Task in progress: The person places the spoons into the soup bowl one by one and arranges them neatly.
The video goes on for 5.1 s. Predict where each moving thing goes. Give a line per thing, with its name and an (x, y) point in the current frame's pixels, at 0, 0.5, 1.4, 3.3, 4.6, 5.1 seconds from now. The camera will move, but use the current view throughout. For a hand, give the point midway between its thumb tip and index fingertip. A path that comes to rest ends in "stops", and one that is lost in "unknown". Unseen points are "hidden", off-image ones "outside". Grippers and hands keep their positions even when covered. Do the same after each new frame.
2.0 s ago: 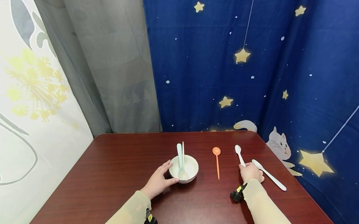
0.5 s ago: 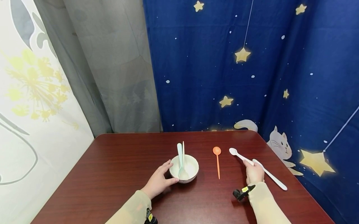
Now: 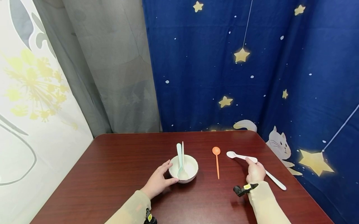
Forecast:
pinkish-white plastic spoon: (242, 157) (245, 159) (241, 166) (216, 150) (192, 157) (189, 158)
right hand: (245, 158) (249, 159) (246, 161) (220, 142) (193, 146) (188, 147)

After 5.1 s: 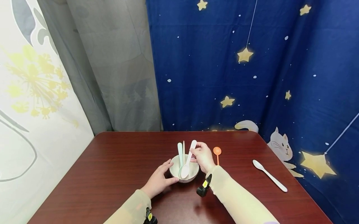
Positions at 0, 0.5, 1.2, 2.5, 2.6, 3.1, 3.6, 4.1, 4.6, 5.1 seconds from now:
right hand: (189, 147) (187, 148) (185, 150) (185, 154) (186, 153) (199, 152) (216, 157) (238, 160) (253, 163) (268, 170)

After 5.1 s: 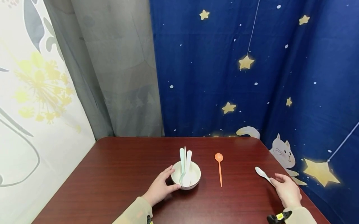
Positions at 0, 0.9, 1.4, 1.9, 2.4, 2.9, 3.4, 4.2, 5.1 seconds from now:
right hand: (271, 177) (273, 186) (275, 190) (274, 191) (273, 192) (271, 191) (270, 190) (269, 188) (274, 178)

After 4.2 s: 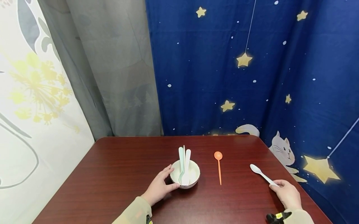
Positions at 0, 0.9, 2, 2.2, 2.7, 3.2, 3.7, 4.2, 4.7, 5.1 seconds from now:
white plastic spoon: (269, 180) (270, 176) (275, 178) (275, 178) (275, 177) (268, 170) (250, 160) (234, 154) (219, 151) (209, 152)
right hand: (269, 185) (274, 176) (282, 175) (283, 175) (282, 175) (275, 168) (257, 158) (241, 150) (225, 146) (214, 147)

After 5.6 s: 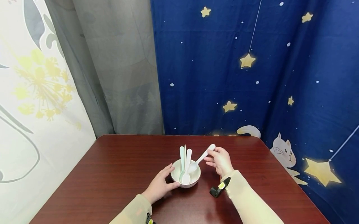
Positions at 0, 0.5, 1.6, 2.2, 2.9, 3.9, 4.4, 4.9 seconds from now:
white plastic spoon: (202, 157) (196, 163) (192, 166) stops
right hand: (206, 150) (198, 154) (191, 157) (190, 158) (197, 155) (213, 158) (220, 162) (224, 167)

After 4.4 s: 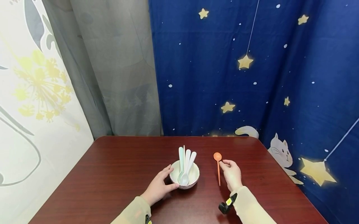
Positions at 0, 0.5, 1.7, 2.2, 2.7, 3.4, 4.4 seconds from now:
right hand: (218, 162) (222, 167) (217, 176) (221, 175) (225, 174) (225, 176) (225, 173)

